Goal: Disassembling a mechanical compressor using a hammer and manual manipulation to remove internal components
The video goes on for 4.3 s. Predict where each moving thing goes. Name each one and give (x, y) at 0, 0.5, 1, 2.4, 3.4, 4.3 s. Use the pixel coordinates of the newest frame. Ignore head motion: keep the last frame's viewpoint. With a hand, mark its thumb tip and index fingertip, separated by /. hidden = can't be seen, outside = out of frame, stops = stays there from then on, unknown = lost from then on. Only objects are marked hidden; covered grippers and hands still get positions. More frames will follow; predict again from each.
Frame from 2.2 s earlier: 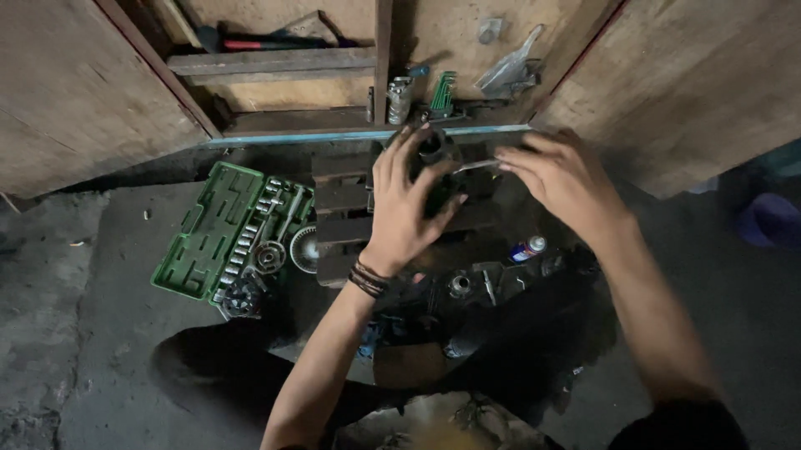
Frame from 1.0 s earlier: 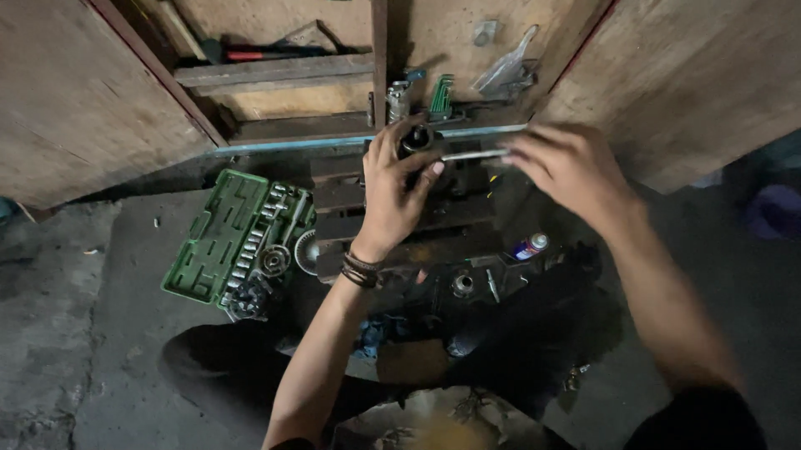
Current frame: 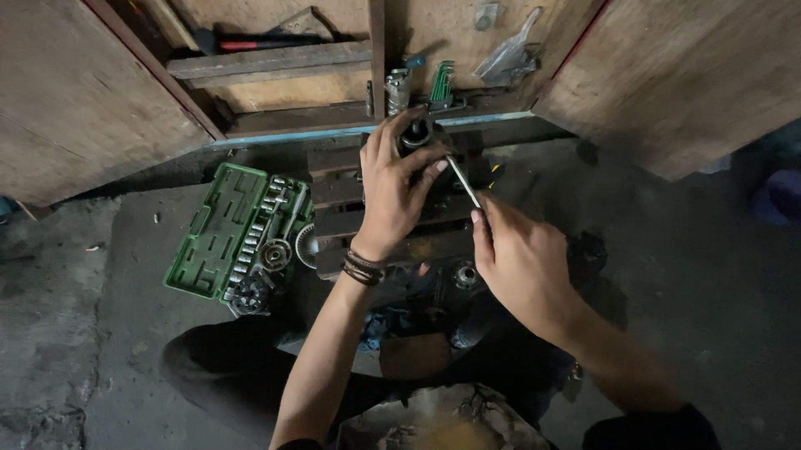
long silver L-shaped hex wrench: (472, 196) (458, 201) (491, 171) (484, 184) (455, 196) (452, 129)
right hand: (477, 216)/(477, 196) (463, 230)/(464, 205) (507, 185)/(498, 176) (494, 204)/(493, 195) (462, 221)/(463, 209) (477, 110)/(455, 102)

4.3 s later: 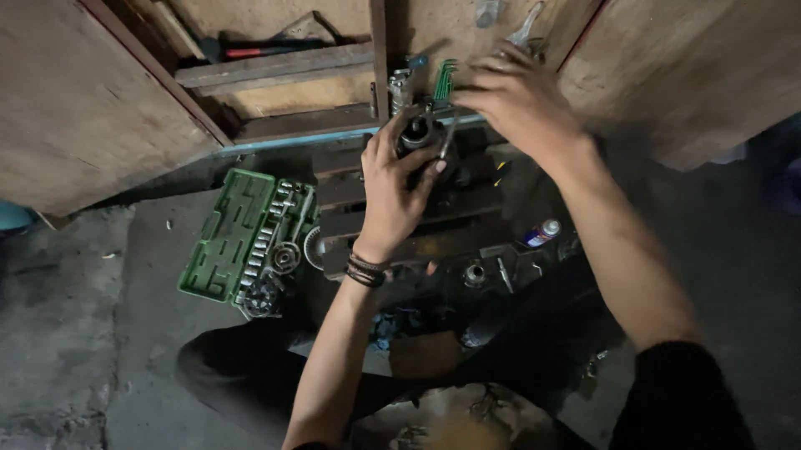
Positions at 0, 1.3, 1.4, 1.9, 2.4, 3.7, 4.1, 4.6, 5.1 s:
long silver L-shaped hex wrench: (452, 125) (479, 181) (478, 185) (469, 195) (462, 202) (434, 119) (489, 155) (477, 190) (458, 203)
right hand: (476, 105)/(454, 98) (498, 204)/(496, 192) (493, 207)/(490, 195) (478, 215)/(472, 203) (467, 220)/(464, 223) (452, 89)/(431, 80) (513, 165)/(518, 153) (488, 209)/(493, 207) (463, 221)/(472, 237)

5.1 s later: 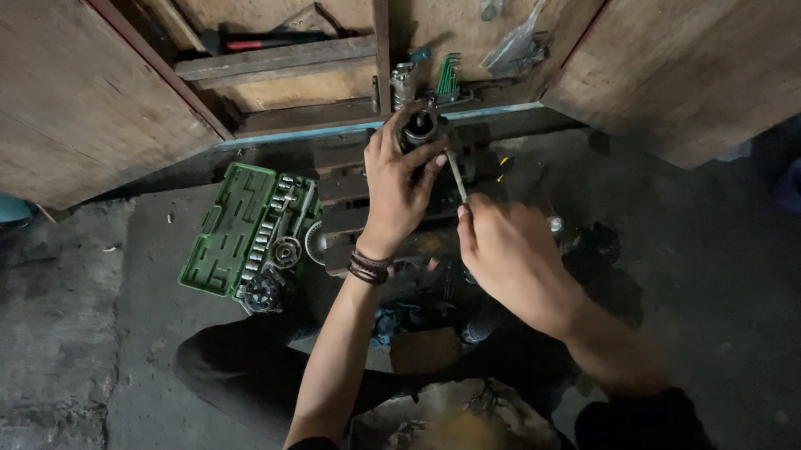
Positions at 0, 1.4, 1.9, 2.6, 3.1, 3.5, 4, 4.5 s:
long silver L-shaped hex wrench: (462, 194) (440, 117) (497, 156) (479, 190) (475, 195) (470, 197) (470, 120) (442, 111)
right hand: (466, 212)/(474, 228) (436, 83)/(419, 76) (516, 171)/(518, 158) (485, 209)/(480, 202) (478, 216)/(475, 211) (473, 216)/(472, 217) (493, 109)/(488, 94) (449, 82)/(439, 71)

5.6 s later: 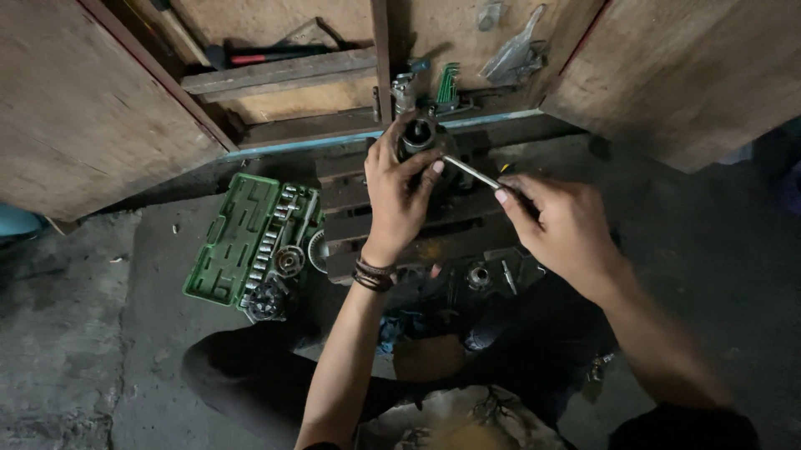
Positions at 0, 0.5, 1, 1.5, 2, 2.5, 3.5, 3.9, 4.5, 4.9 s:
long silver L-shaped hex wrench: (487, 181) (484, 190) (446, 125) (436, 124) (494, 159) (491, 178) (485, 194) (469, 125) (454, 121) (496, 159)
right hand: (503, 196)/(500, 189) (498, 206)/(496, 200) (463, 99)/(444, 90) (438, 81)/(424, 78) (519, 168)/(525, 154) (515, 193)/(513, 189) (517, 232)/(507, 200) (497, 94)/(494, 82) (479, 77)/(468, 60) (534, 165)/(543, 156)

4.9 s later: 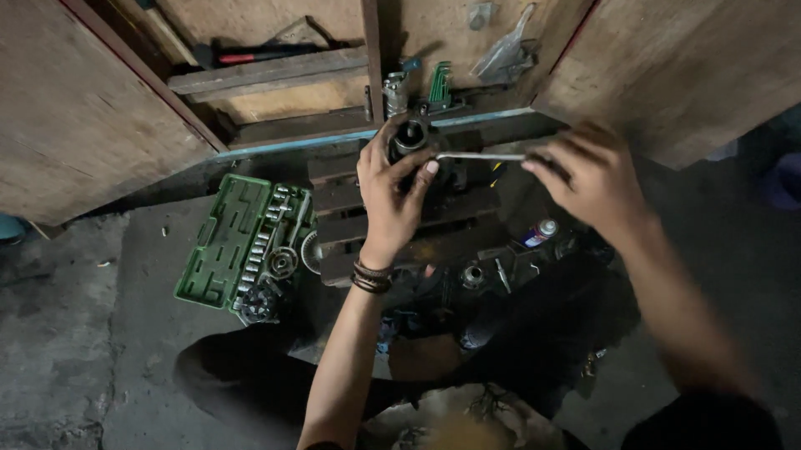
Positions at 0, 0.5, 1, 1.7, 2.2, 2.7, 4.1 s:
long silver L-shaped hex wrench: (488, 156) (476, 197) (467, 203) (442, 211) (482, 192) (451, 122) (483, 189)
right hand: (526, 162)/(534, 153) (502, 231)/(505, 224) (481, 255)/(477, 231) (430, 290)/(423, 262) (519, 239)/(508, 207) (483, 81)/(468, 76) (523, 223)/(514, 214)

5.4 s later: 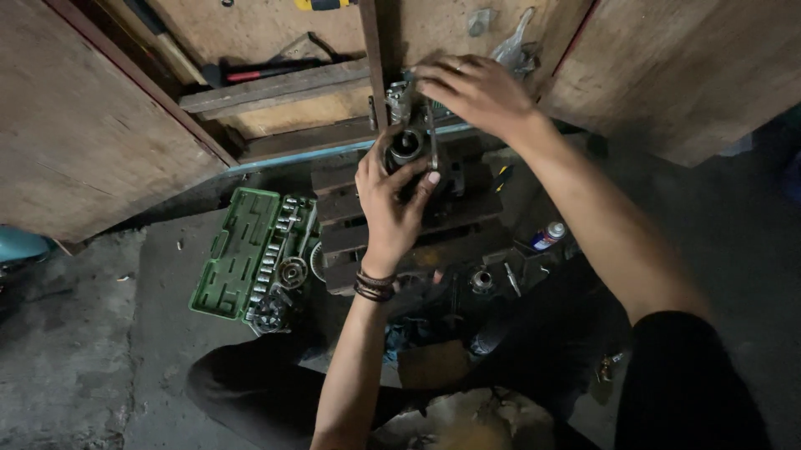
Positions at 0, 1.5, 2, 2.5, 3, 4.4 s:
long silver L-shaped hex wrench: (432, 132) (479, 199) (466, 216) (488, 167) (431, 131) (486, 192)
right hand: (438, 82)/(419, 76) (517, 235)/(515, 220) (483, 266)/(489, 249) (539, 180)/(532, 161) (438, 79)/(418, 78) (533, 212)/(533, 206)

